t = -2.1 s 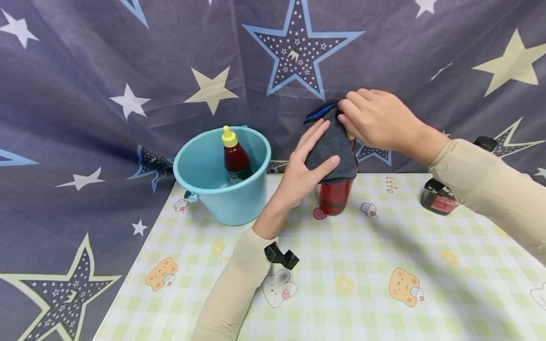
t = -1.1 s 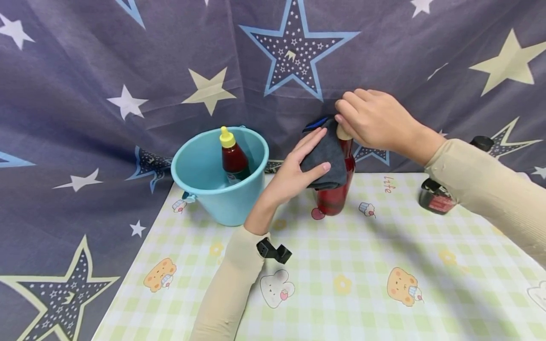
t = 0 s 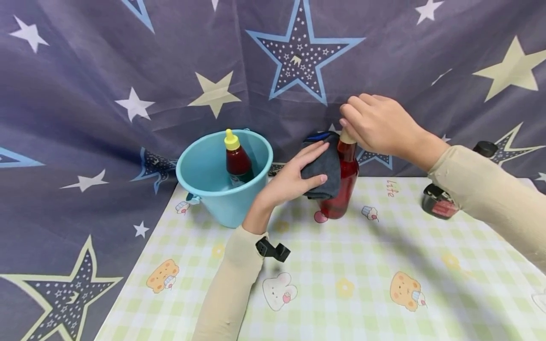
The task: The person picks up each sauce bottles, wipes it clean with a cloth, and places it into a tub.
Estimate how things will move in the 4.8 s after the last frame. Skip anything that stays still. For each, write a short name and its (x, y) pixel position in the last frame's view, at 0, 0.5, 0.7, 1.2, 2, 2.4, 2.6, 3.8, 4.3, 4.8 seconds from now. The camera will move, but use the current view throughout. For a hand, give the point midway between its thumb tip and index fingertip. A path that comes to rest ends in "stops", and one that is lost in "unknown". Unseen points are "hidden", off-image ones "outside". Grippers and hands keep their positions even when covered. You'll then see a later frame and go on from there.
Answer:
dark gray cloth with blue trim: (322, 167) hidden hidden hidden (318, 170) (313, 180) (313, 182) (310, 197) hidden hidden

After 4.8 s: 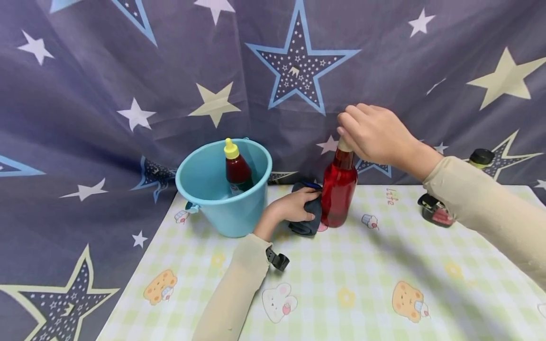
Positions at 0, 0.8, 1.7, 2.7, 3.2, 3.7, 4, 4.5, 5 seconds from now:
dark gray cloth with blue trim: hidden (308, 210) (308, 212) (307, 180) (308, 169) (309, 163) (315, 163) (320, 162) (324, 165)
red glass sauce bottle: (340, 188) (339, 189) (340, 188) (340, 188) (336, 187) (334, 185) (331, 196) (330, 198) (329, 201)

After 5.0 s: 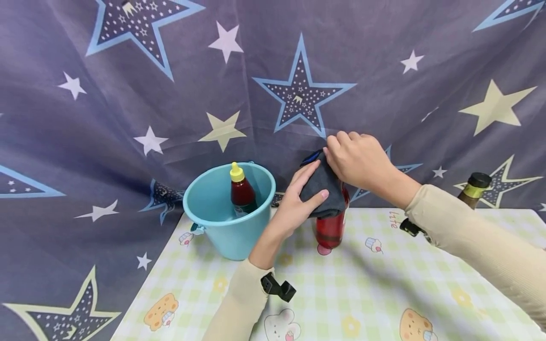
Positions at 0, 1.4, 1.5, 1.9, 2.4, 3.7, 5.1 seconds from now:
dark gray cloth with blue trim: (325, 186) (324, 183) (324, 183) (324, 183) (322, 185) (318, 196) (314, 196)
red glass sauce bottle: (331, 221) (330, 221) (331, 221) (330, 221) (331, 222) (337, 209) (335, 204)

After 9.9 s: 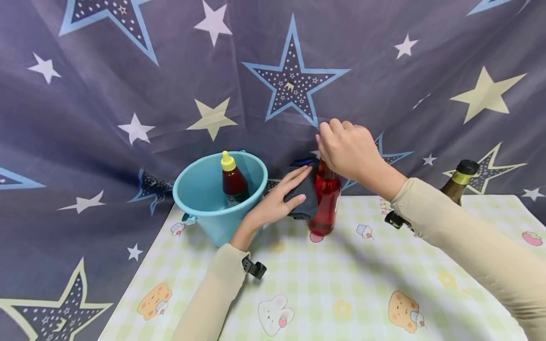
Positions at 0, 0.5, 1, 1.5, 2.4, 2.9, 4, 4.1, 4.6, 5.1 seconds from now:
dark gray cloth with blue trim: (303, 190) (303, 193) (304, 196) (303, 198) (303, 202) (303, 207) (298, 212) (297, 214) (296, 220) (295, 223)

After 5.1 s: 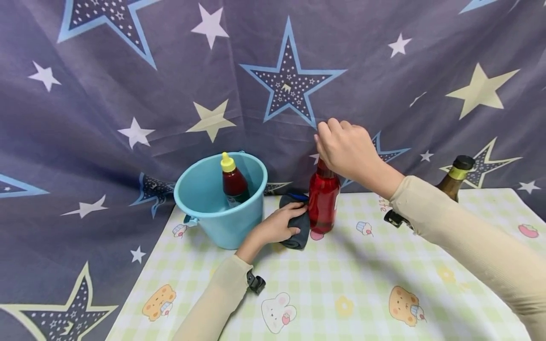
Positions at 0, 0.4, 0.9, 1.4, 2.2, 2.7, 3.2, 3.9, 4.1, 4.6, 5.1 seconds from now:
dark gray cloth with blue trim: (295, 222) (294, 222) (291, 197) (295, 173) (316, 171) (314, 177) (311, 184) (307, 189) (307, 189) (305, 191) (303, 193)
red glass sauce bottle: (323, 194) (323, 195) (323, 194) (325, 194) (323, 210) (322, 213) (328, 209) (329, 201) (329, 201) (328, 200) (325, 198)
left hand: (297, 217) (296, 217) (295, 194) (293, 170) (311, 170) (309, 175) (308, 181) (305, 186) (305, 185) unknown

